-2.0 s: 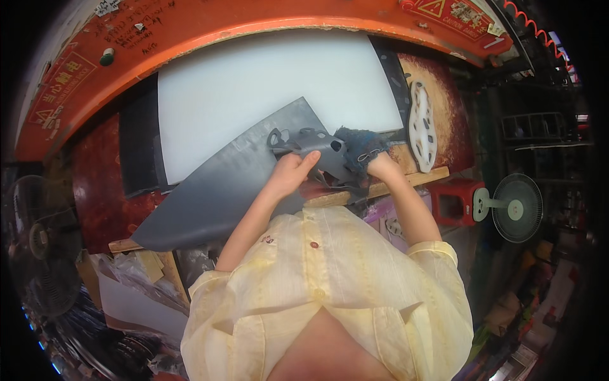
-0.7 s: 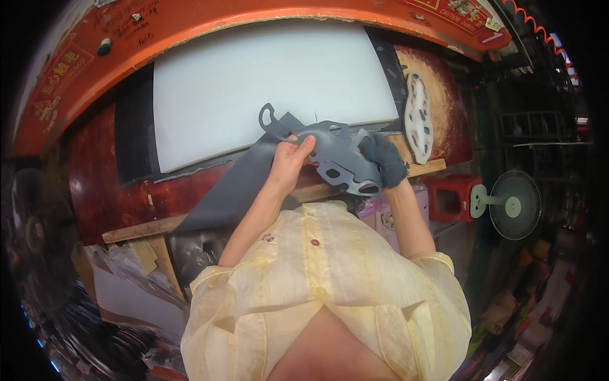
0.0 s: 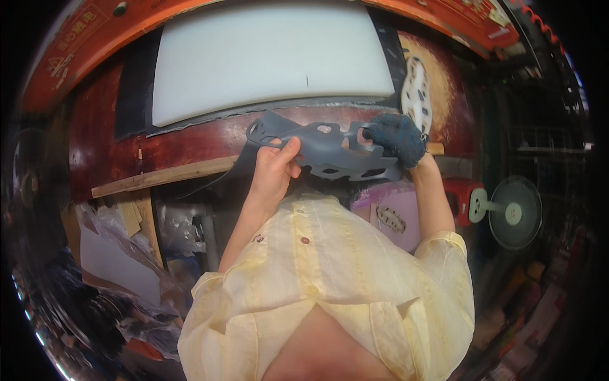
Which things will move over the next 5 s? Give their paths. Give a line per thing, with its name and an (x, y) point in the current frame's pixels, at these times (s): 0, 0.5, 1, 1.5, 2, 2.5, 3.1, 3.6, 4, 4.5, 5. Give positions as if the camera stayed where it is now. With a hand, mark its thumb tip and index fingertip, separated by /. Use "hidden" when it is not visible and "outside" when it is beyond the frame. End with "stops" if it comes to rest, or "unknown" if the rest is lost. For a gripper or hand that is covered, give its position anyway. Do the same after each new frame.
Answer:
large grey perforated sheet: (304, 152) (305, 200) (341, 218) (382, 215) (409, 249) (432, 295) (442, 269) (465, 272) (291, 86) (260, 110) (253, 92)
left hand: (293, 135)/(300, 144) (314, 202)/(314, 216) (378, 254)/(368, 257) (329, 237)/(330, 201) (385, 192)/(383, 188) (455, 268)/(455, 262) (481, 277)/(486, 272) (461, 332)/(482, 325) unknown
right hand: (372, 138)/(363, 131) (340, 220)/(344, 201) (404, 223)/(378, 219) (403, 224)/(403, 216) (448, 278)/(450, 269) (479, 324)/(484, 318) (477, 325)/(481, 320) (503, 281)/(509, 273) (410, 57)/(407, 49) (375, 70)/(375, 68) (331, 21)/(340, 22)

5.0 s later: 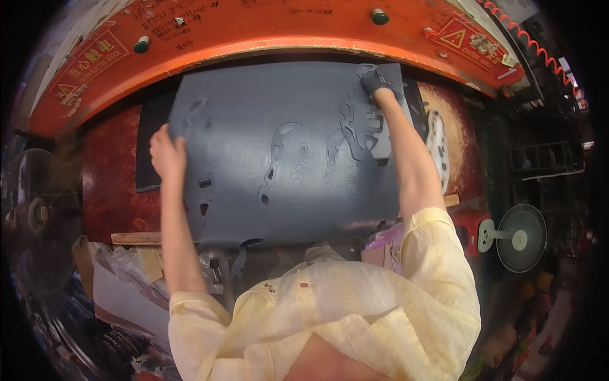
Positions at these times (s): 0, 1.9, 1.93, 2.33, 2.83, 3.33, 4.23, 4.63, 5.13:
large grey perforated sheet: (290, 152) (295, 144) (295, 146) (290, 147) (285, 150) (283, 157) (291, 152) (281, 151) (275, 154)
white oval cutting die: (438, 150) (439, 153) (441, 153) (398, 125) (329, 104) (334, 106) (329, 106) (330, 103) (338, 107)
left hand: (177, 136)/(163, 125) (258, 202)/(257, 196) (261, 204)/(260, 198) (273, 218)/(274, 211) (274, 218)/(275, 214) (266, 207)/(267, 203) (263, 206)/(260, 203) (261, 200)/(256, 198) (234, 182)/(229, 178)
right hand: (361, 76)/(368, 76) (429, 149)/(444, 137) (434, 147)/(442, 139) (399, 133)/(391, 112) (309, 115)/(334, 87) (318, 102)/(338, 85) (321, 135)/(349, 100) (313, 133)/(337, 96) (321, 143)/(346, 102)

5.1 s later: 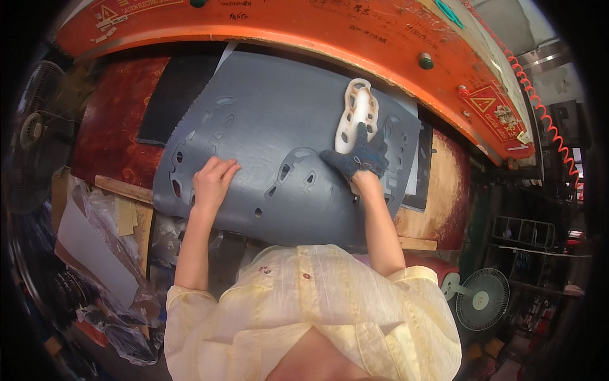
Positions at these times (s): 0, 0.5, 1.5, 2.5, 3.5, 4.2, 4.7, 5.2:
large grey perforated sheet: (285, 152) (273, 150) (306, 160) (351, 180) (355, 175) (359, 174) (355, 173) (348, 167)
white oval cutting die: (357, 129) (384, 163) (388, 135) (356, 133) (360, 109) stops
left hand: (238, 166)/(234, 161) (243, 115)/(241, 110) (282, 159)/(284, 154) (280, 192)/(272, 179) (294, 234)/(282, 206) (286, 237)/(269, 208) (292, 238)/(272, 211) (297, 238)/(279, 212)
right hand: (330, 156)/(365, 127) (375, 180)/(393, 153) (380, 173)/(395, 139) (333, 146)/(358, 130) (417, 177)/(417, 177) (433, 175)/(435, 174) (441, 168)/(439, 171) (367, 85)/(369, 85)

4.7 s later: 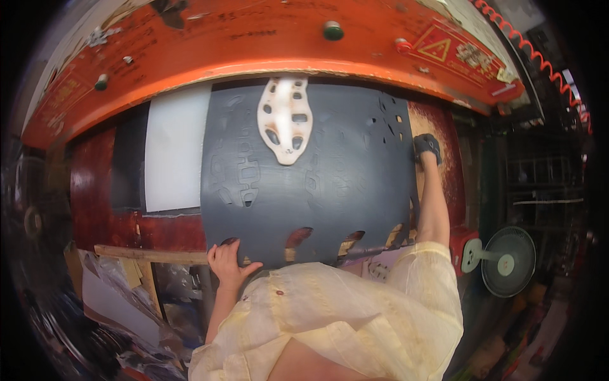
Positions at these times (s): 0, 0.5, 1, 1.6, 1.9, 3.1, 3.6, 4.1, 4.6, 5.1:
large grey perforated sheet: (309, 181) (304, 175) (310, 178) (301, 176) (300, 180) (306, 183) (305, 228) (313, 248) stops
white oval cutting die: (285, 116) (288, 117) (293, 116) (293, 116) hidden hidden (302, 165) (315, 195) (353, 199) (368, 202)
red sliding press table with white cutting board: (186, 157) (186, 157) (186, 157) (184, 179) (184, 184) (184, 194) (190, 251) (197, 268) stops
left hand: (263, 262)/(236, 242) (268, 260)/(243, 241) (274, 255)/(250, 233) (268, 238)/(242, 220) (264, 226)/(238, 212) (261, 233)/(242, 220) (252, 292)/(241, 284) (260, 318)/(257, 315) (254, 328)/(247, 323) (285, 247)/(270, 233)
right hand: (417, 139)/(417, 142) (295, 81)/(300, 80) (356, 146)/(355, 145) (359, 125)/(353, 132) (336, 176)/(336, 167) (324, 255)/(321, 252) (280, 223)/(309, 189) (278, 237)/(308, 205) (350, 227)/(365, 198) (349, 240)/(373, 212)

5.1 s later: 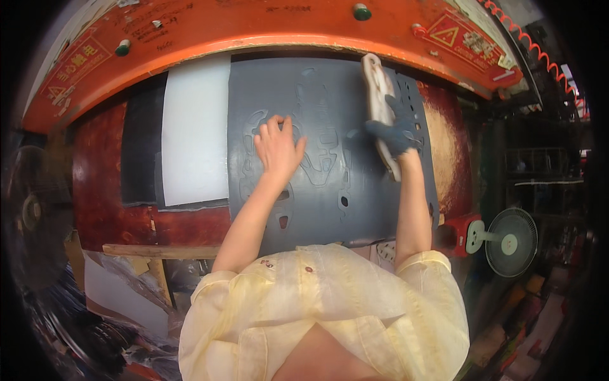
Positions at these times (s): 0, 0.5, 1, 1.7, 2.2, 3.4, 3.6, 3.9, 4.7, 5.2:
left hand: (301, 140)/(287, 120) (312, 113)/(294, 108) (306, 123)/(283, 112) (299, 125)/(292, 105) (297, 113)/(287, 85) (244, 134)/(239, 120) (244, 134)/(238, 120) unknown

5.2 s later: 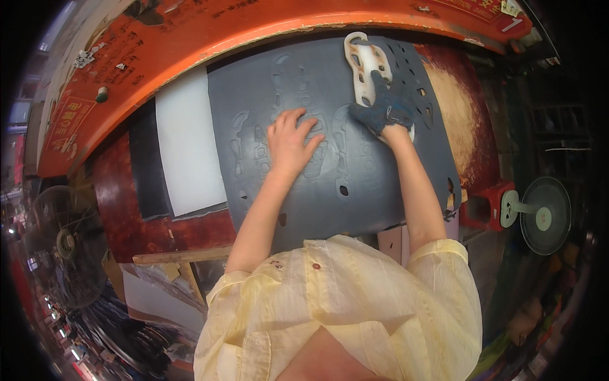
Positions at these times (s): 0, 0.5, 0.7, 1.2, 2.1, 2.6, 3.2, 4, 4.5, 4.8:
white oval cutting die: (371, 82) (369, 82) (369, 82) (371, 91) (380, 95) (378, 90) (397, 138) stops
grey cut-out shoe piece: (297, 105) (301, 119) stops
left hand: (316, 134)/(313, 123) (283, 87)/(270, 74) (277, 72)/(264, 67) (278, 82)/(273, 83) (276, 81)/(271, 81) stops
right hand: (358, 108)/(378, 74) (355, 108)/(377, 72) (357, 106)/(379, 71) (370, 94)/(384, 77) (379, 45)/(399, 29) (371, 99)/(386, 65) (411, 133)/(393, 112) (409, 137)/(394, 121) stops

